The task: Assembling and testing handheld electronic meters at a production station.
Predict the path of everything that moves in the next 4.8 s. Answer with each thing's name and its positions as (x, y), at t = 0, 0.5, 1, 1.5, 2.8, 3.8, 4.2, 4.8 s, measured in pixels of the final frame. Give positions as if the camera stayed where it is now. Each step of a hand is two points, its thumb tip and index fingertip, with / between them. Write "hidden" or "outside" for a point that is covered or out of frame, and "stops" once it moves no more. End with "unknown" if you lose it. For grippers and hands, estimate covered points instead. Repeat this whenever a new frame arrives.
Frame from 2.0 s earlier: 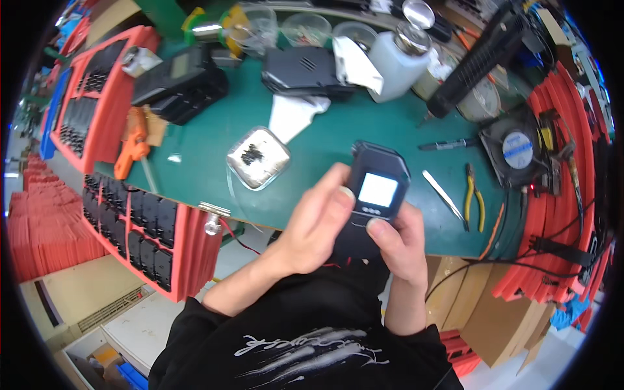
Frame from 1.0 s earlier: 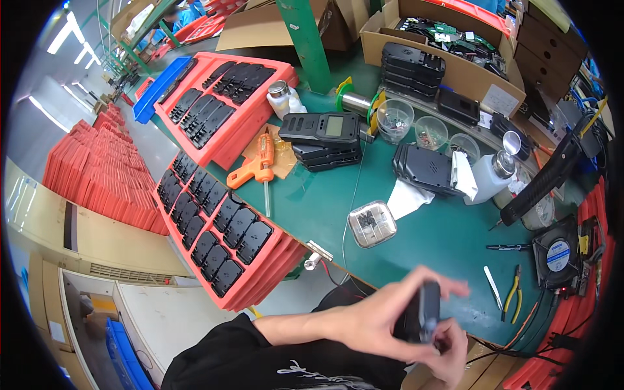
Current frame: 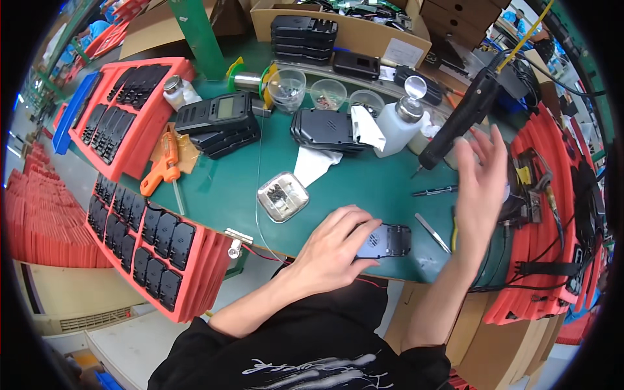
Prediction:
black handheld meter: (378, 241) (381, 239) (365, 232) (376, 238) (369, 229) stops
black electric screwdriver: (460, 119) (475, 164) (357, 147) (383, 167) (441, 239) (428, 204) (419, 195) (421, 185)
left hand: (372, 264)/(379, 225) (373, 260)/(381, 217) (365, 252)/(376, 218) (369, 253)/(375, 225) (358, 238)/(353, 232) (364, 256)/(361, 225) stops
right hand: (460, 141)/(484, 128) (497, 141)/(472, 107) (461, 157)/(329, 91) (496, 190)/(370, 88) (482, 269)/(493, 203) (438, 198)/(437, 138) (414, 187)/(415, 135) (386, 160)/(398, 138)

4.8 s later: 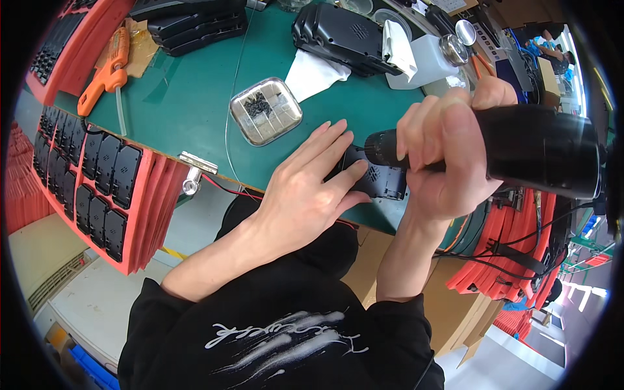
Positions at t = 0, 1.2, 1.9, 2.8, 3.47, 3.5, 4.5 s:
black electric screwdriver: (483, 148) (397, 38) (492, 204) (486, 215) (472, 225) (472, 226) (470, 119)
left hand: (357, 199)/(363, 165) (353, 199)/(363, 153) (351, 173)/(357, 156) (352, 182)/(365, 152) (348, 193)/(373, 149) (348, 193)/(373, 149) (358, 198)/(373, 149)
right hand: (456, 101)/(476, 82) outside (555, 240)/(559, 192) (532, 256)/(549, 199) (460, 244)/(502, 188) (456, 240)/(498, 185) (553, 140)/(553, 81)

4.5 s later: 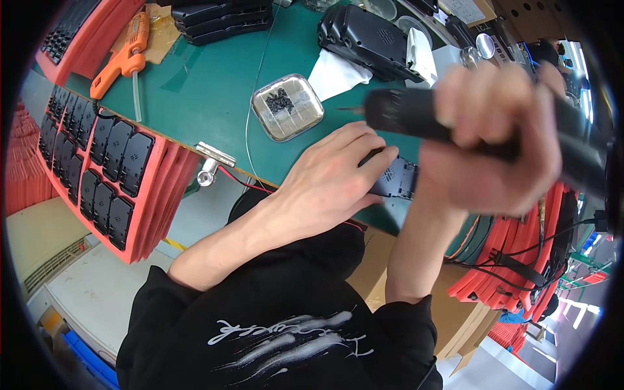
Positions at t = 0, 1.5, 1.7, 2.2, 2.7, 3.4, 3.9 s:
black electric screwdriver: (487, 129) (472, 111) (494, 153) (504, 211) (499, 218) (498, 220) (511, 190)
left hand: (370, 199)/(388, 152) (372, 198)/(384, 157) (375, 198)/(385, 159) (370, 180)/(375, 158) (365, 182)/(370, 170) (367, 187)/(373, 165) (371, 197)/(382, 149)
right hand: (561, 153)/(564, 98) (509, 87)/(508, 44) (563, 163)/(561, 120) (565, 242)/(571, 203) (552, 249)/(560, 210) (545, 252)/(557, 209) (528, 183)/(543, 144)

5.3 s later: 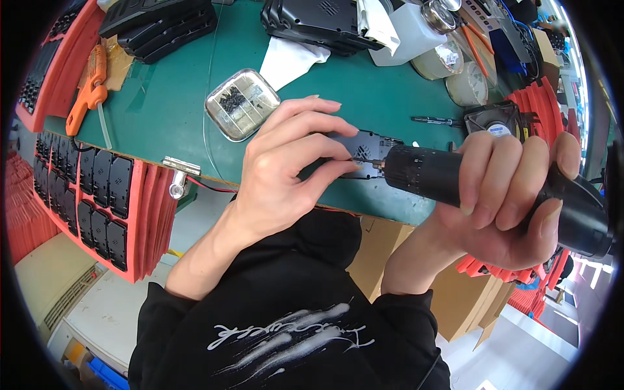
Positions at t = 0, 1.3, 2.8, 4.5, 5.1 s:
black electric screwdriver: (495, 190) (500, 141) (408, 49) (491, 187) (494, 191)
left hand: (341, 167)/(341, 157) (351, 180)/(353, 130) (347, 183)/(354, 137) (335, 161)/(341, 151) (338, 160)/(334, 152)
right hand: (551, 233)/(567, 168) (500, 117)/(514, 70) (479, 37)/outside (560, 225)/(567, 171) (560, 231)/(569, 174)

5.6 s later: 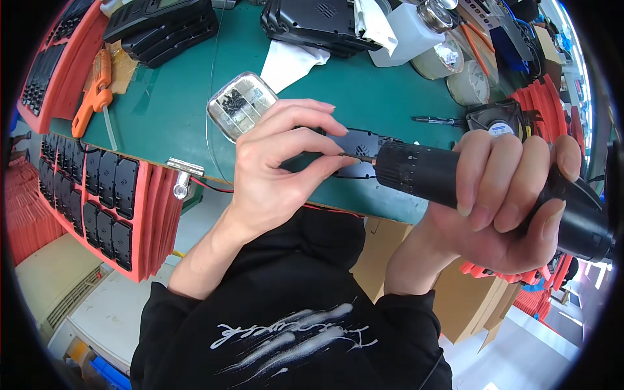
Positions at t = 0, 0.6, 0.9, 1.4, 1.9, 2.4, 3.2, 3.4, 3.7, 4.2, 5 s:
black electric screwdriver: (492, 189) (491, 190) (491, 194) (498, 204) (491, 208) (482, 217) (477, 125) (404, 45) (383, 37) (494, 170) (490, 186)
left hand: (338, 159)/(335, 152) (337, 158)/(336, 153) (338, 160)/(340, 151) (349, 183)/(356, 123) (346, 182)/(358, 128) (345, 180)/(355, 130) (346, 182)/(357, 132) (344, 181)/(356, 135) (346, 180)/(353, 141) (342, 165)/(338, 150) (333, 152)/(336, 143)
right hand: (557, 230)/(570, 169) (547, 238)/(565, 170) (537, 243)/(562, 174) (536, 235)/(559, 180) (496, 204)/(526, 157) (436, 195)/(487, 149) (553, 143)/(562, 78) (379, 6)/outside outside (572, 219)/(581, 155) (547, 239)/(571, 169)

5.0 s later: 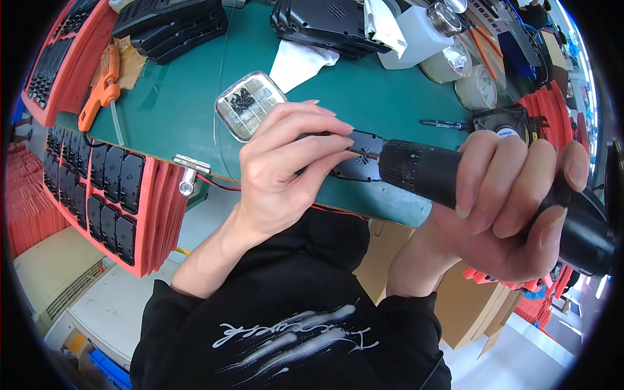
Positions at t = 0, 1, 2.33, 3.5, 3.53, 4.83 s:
black electric screwdriver: (495, 191) (526, 175) (506, 129) (367, 16) (398, 37) (495, 209)
left hand: (340, 154)/(343, 145) (356, 181)/(360, 132) (358, 186)/(369, 131) (365, 188)/(368, 141) (364, 187)/(367, 142) (349, 169)/(350, 158)
right hand: (550, 246)/(576, 176) (537, 161)/(548, 122) (565, 128)/(564, 71) outside outside (547, 262)/(570, 195)

